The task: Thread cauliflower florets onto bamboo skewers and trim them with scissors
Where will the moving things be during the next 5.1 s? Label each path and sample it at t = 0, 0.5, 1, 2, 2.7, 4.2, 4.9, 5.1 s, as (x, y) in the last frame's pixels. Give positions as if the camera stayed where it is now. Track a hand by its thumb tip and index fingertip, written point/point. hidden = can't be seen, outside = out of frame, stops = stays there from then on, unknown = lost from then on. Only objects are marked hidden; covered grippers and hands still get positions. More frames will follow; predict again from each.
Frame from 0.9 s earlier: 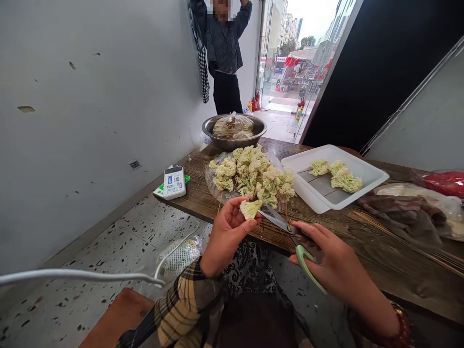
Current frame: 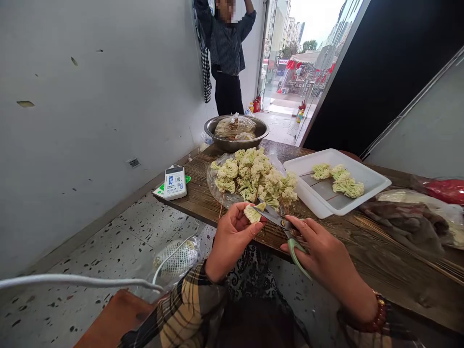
green-handled scissors: (287, 230) (285, 219) (323, 231) (329, 233) stops
small cauliflower floret: (252, 214) (252, 203) (248, 198) (267, 208) (257, 197) (245, 208) (256, 206) (259, 206)
bamboo skewer with cauliflower: hidden hidden hidden hidden hidden (281, 182) (283, 211) (286, 211)
left hand: (263, 222)/(254, 209) (261, 209)/(253, 199) (248, 201)/(251, 190) (269, 211)/(268, 205) (258, 197)/(258, 197) (246, 201)/(246, 205) (269, 201)/(270, 199) (275, 205)/(274, 201)
right hand: (287, 243)/(286, 218) (286, 228)/(282, 212) (323, 242)/(324, 225) (274, 212)/(272, 211) (282, 214)/(281, 212) (282, 196)/(279, 199) (291, 230)/(290, 242) (293, 231)/(299, 249)

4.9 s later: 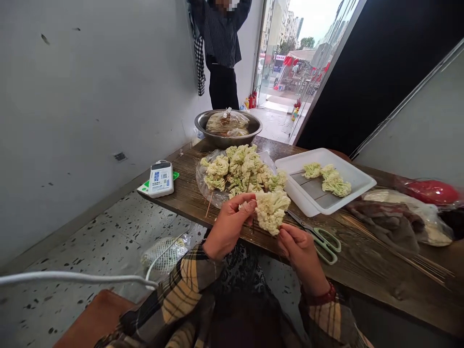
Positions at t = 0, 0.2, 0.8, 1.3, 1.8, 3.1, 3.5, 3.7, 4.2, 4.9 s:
green-handled scissors: (314, 234) (314, 234) (314, 234) (314, 234) (314, 234) (314, 234) (314, 234) (314, 234) (309, 232) (288, 213)
bamboo skewer with cauliflower: (271, 211) (274, 212) (271, 204) (264, 203) (273, 199) (258, 207) (247, 215) (238, 212) (236, 202) (240, 195)
left hand: (257, 202)/(259, 199) (262, 205)/(262, 201) (235, 192)/(239, 185) (238, 196)/(242, 183) (238, 196)/(242, 184) (246, 201)/(257, 193) (241, 202)/(251, 196) (231, 200)/(241, 194) (230, 191)/(238, 186) (234, 185)/(240, 180)
right hand: (279, 231)/(277, 242) (280, 231)/(285, 249) (279, 225)/(273, 228) (273, 227)/(268, 221) (278, 216)/(271, 220) (266, 227)/(259, 236) (257, 241)/(249, 248) (294, 238)/(287, 230) (318, 243)/(312, 231) (285, 222)/(280, 206)

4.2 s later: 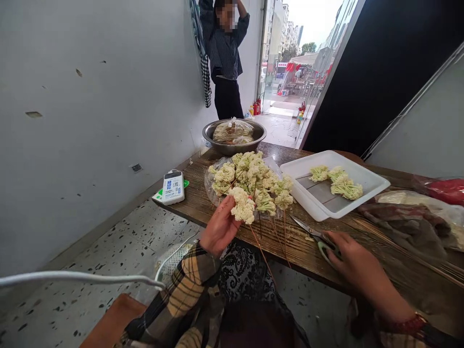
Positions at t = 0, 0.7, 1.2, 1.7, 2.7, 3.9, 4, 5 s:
green-handled scissors: (318, 237) (292, 217) (277, 204) (281, 204) (279, 207) stops
left hand: (237, 197)/(244, 192) (240, 191)/(246, 185) (235, 188)/(243, 180) (241, 193)/(250, 188) (241, 192)/(247, 189) (245, 194)/(249, 190) (245, 194)/(248, 190) (245, 192)/(246, 194)
right hand: (329, 248)/(322, 235) (292, 226)/(286, 209) (281, 218)/(274, 198) (281, 219)/(275, 200) (279, 221)/(273, 203) stops

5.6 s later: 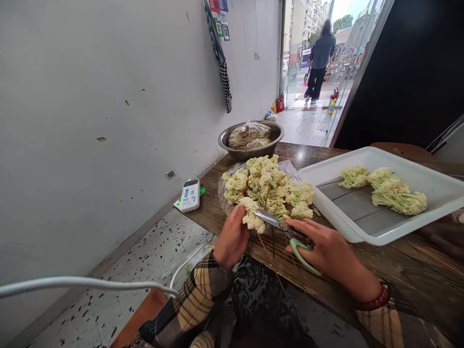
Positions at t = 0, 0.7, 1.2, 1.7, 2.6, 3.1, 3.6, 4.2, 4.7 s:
green-handled scissors: (288, 230) (300, 225) (307, 247) (288, 267) (312, 283) (341, 285) (338, 261) (327, 302) (327, 302)
bamboo skewer with cauliflower: (252, 216) (254, 210) (250, 217) (250, 214) (260, 214) (261, 214) (262, 220) (270, 226) (260, 252)
left hand: (248, 205)/(254, 204) (247, 213)/(246, 204) (241, 221)/(239, 211) (246, 221)/(241, 215) (259, 231)/(250, 219) (249, 217)/(247, 211) (252, 220)/(253, 214) (262, 222)/(271, 223) (241, 193)/(243, 204)
right hand: (291, 245)/(286, 224) (301, 231)/(301, 214) (318, 259)/(312, 232) (298, 273)/(296, 247) (309, 283)/(307, 257) (342, 291)/(337, 257) (355, 273)/(349, 254) (273, 245)/(268, 251) (268, 260)/(266, 269)

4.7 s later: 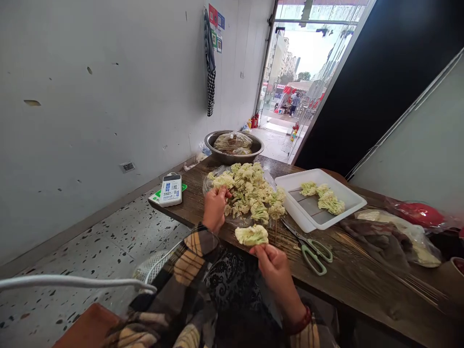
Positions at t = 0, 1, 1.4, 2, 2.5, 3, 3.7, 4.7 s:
green-handled scissors: (303, 243) (303, 243) (303, 243) (303, 243) (303, 243) (303, 243) (303, 243) (292, 243)
bamboo skewer with cauliflower: (252, 235) (256, 202) (262, 205) (257, 199) (280, 223) hidden hidden hidden
cauliflower floret with green stem: hidden hidden hidden hidden (251, 210) (244, 211) (247, 213) (246, 221)
left hand: (238, 187)/(238, 198) (262, 202)/(254, 200) (266, 202)/(258, 203) (258, 195)/(256, 203) (251, 202)/(248, 208) (244, 209)/(240, 210) (249, 210)/(248, 209) (248, 222)/(250, 216)
right hand: (259, 239)/(254, 249) (258, 212)/(258, 226) unknown

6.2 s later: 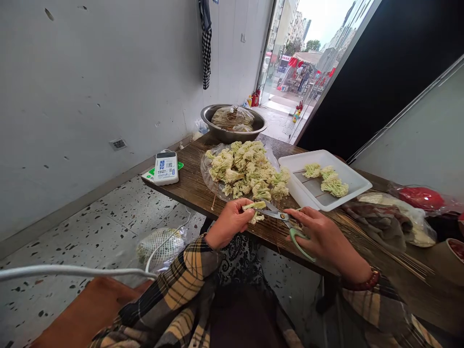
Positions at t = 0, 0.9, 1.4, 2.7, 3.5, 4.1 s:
green-handled scissors: (289, 221) (284, 212) (287, 203) (280, 207) (304, 211) (315, 219)
cauliflower floret with green stem: (256, 211) (253, 204) (251, 201) (248, 208) (269, 209) (274, 209)
left hand: (260, 210)/(259, 212) (262, 206)/(259, 210) (255, 203)/(256, 199) (254, 211)/(253, 212) (267, 210)/(275, 206) (254, 188)/(256, 178)
right hand: (291, 234)/(284, 212) (292, 229)/(285, 214) (291, 226)/(288, 206) (290, 224)/(282, 211) (304, 226)/(305, 211) (308, 234)/(310, 218)

